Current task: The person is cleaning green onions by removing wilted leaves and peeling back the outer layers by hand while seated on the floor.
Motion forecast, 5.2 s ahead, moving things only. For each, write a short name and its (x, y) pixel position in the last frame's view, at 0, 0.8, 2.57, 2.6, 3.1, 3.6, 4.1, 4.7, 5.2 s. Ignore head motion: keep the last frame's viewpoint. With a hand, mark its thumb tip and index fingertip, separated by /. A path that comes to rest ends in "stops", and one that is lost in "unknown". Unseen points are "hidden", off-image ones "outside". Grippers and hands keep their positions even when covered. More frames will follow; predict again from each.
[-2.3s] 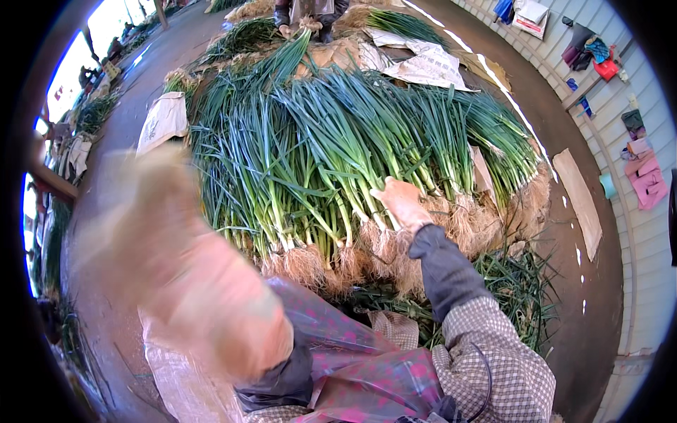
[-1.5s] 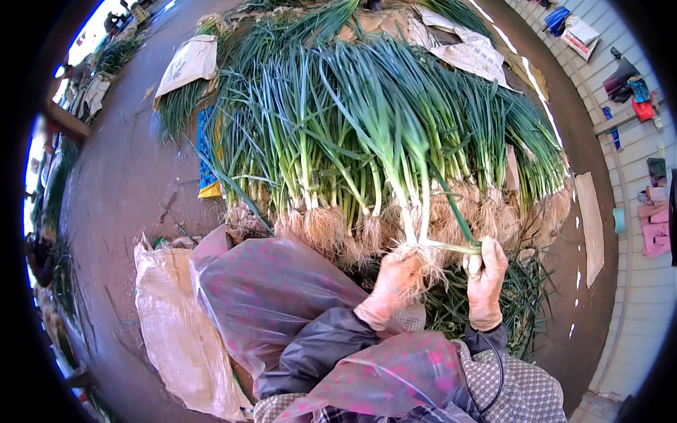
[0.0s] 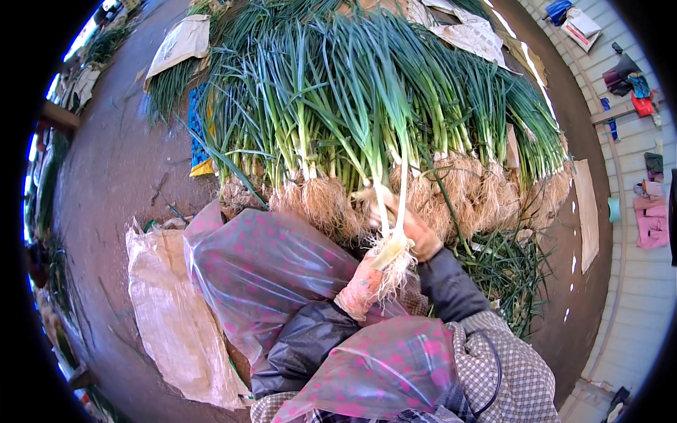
bunch of green onions: (381, 137) (389, 142) (371, 149) (369, 149) (368, 148) (373, 149) (368, 144) (374, 139) (343, 143)
left hand: (389, 237)/(403, 238) (398, 241)/(403, 230) (372, 186)/(385, 184) (372, 187)/(385, 185) (400, 225)/(410, 222) (397, 223)/(403, 217) (379, 218)/(390, 213) (390, 228)/(405, 215) (388, 224)/(392, 214)
right hand: (381, 193)/(364, 201) (399, 234)/(395, 204) (378, 242)/(375, 233) (376, 242)/(374, 235) (444, 224)/(453, 223) (407, 238)/(405, 231) (379, 236)/(388, 231) (427, 199)/(440, 192) (460, 195)/(455, 193)

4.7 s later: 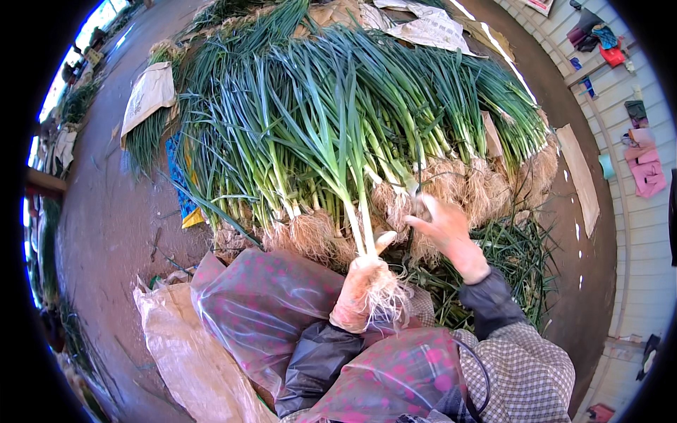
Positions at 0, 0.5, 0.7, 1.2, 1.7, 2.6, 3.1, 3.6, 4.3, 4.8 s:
bunch of green onions: (343, 169) (315, 177) (333, 173) (329, 181) (322, 174) (337, 185) stops
left hand: (376, 255)/(390, 236) (376, 248)/(379, 237) (381, 244)/(381, 231) (385, 275)/(388, 256) (350, 247)/(363, 236) (379, 264)/(389, 258) (381, 260)/(383, 247) (385, 260)/(379, 245) (386, 260)/(382, 251) (385, 255)/(380, 238)
right hand: (408, 216)/(421, 204) (441, 204)/(437, 201) (401, 268)/(393, 257) (360, 193)/(349, 189) (481, 235)/(478, 243) (384, 202)/(370, 210) (448, 298)/(451, 295) (391, 260)/(392, 270) (371, 254)/(380, 251) (378, 243)/(375, 243)

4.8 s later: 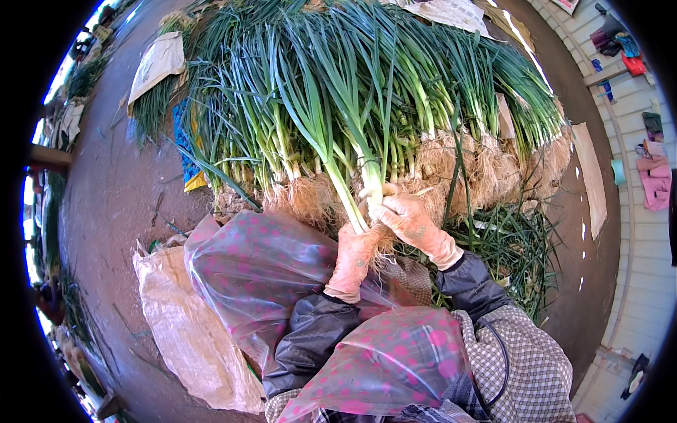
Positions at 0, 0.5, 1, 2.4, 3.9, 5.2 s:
bunch of green onions: (341, 148) (345, 134) (308, 149) (321, 157) (309, 166) (321, 163)
left hand: (385, 224)/(381, 207) (367, 215)/(391, 206) (374, 231)/(377, 218) (394, 231)/(392, 221) (374, 223)/(369, 216) (373, 227)/(372, 219)
right hand: (378, 210)/(375, 211) (536, 243)/(530, 234) (370, 172)/(381, 172) (369, 159)/(387, 168) (390, 249)/(377, 238) (408, 215)/(398, 204)

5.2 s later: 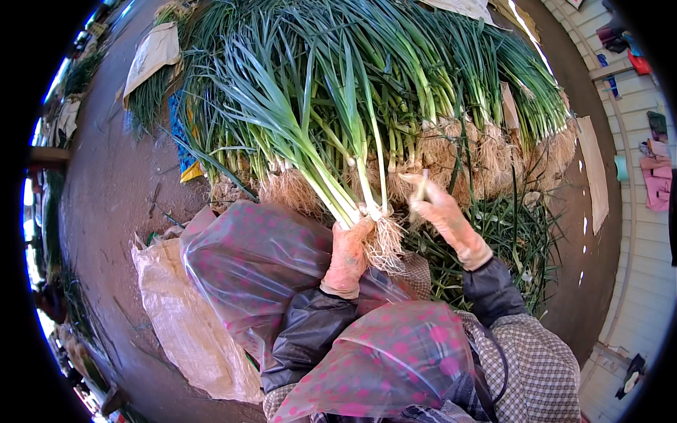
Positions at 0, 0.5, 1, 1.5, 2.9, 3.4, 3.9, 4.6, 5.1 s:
bunch of green onions: (317, 150) (309, 160) (308, 161) (319, 158) (320, 138) (309, 157) (309, 150) (317, 137) (306, 131)
left hand: (371, 217)/(371, 209) (377, 235)/(375, 227) (342, 248)/(360, 233) (360, 230)/(372, 219) (392, 270)/(403, 238) (366, 267)/(382, 261) (365, 269)/(372, 242) (389, 244)/(389, 231) (375, 223)/(380, 211)
right hand: (409, 207)/(399, 194) (367, 218)/(380, 216) (368, 235)/(352, 209) (435, 241)/(423, 235) (440, 200)/(446, 173) (362, 165)/(363, 144) (542, 29)/(534, 23) (442, 307)/(446, 301) (417, 178)/(419, 167)

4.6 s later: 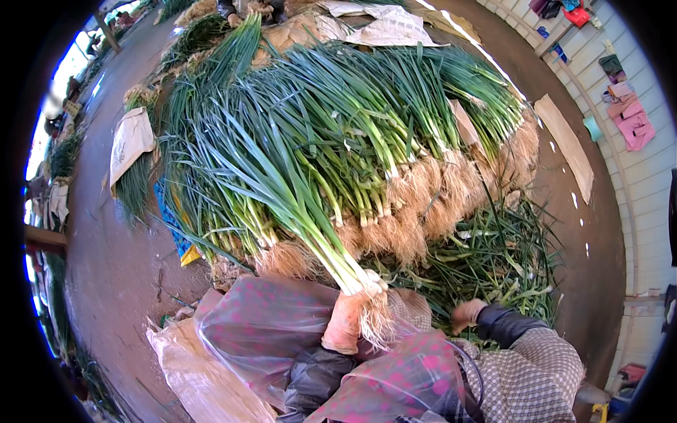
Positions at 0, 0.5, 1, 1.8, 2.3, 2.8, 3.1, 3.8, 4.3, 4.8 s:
bunch of green onions: (294, 209) (282, 207) (306, 215) (299, 213) (305, 220) (307, 228) (308, 233) (317, 228) (305, 228) (308, 210)
left hand: (379, 288)/(378, 276) (362, 273)/(364, 262) (381, 277)/(382, 261) (381, 266)/(377, 256) (377, 278)/(374, 261) (379, 294)/(380, 274) (390, 301)/(390, 283) (383, 290)/(385, 272) (381, 299)/(381, 272) (377, 292)/(385, 266)
right hand: (453, 328)/(456, 321) (392, 222)/(391, 211) (374, 199)/(376, 200) (363, 193)/(366, 191) (428, 259)/(435, 228) (477, 200)/(452, 186) (384, 252)/(385, 255) (471, 285)/(483, 273) (422, 217)/(417, 228) (377, 191)/(392, 178)

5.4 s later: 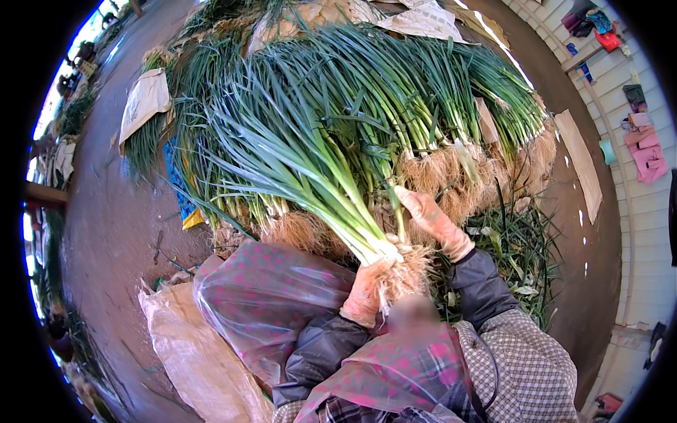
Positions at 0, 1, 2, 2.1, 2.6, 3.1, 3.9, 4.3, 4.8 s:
bunch of green onions: (323, 190) (337, 203) (335, 197) (333, 200) (329, 201) (337, 194) (311, 186) (317, 198) (331, 198)
left hand: (391, 257)/(393, 240) (400, 269)/(399, 252) (398, 258)/(400, 245) (394, 261)/(396, 249) (388, 259)/(389, 244) (385, 270)/(389, 256) (385, 264)/(386, 249) (385, 269)/(388, 249) (390, 266)/(391, 247)
right hand: (398, 192)/(390, 195) (410, 222)/(406, 213) (407, 226)/(415, 223) (406, 267)/(413, 258) (405, 255)/(407, 237) (415, 291)/(423, 283) (433, 261)/(430, 277) (438, 254)/(437, 247) (421, 266)/(420, 260)

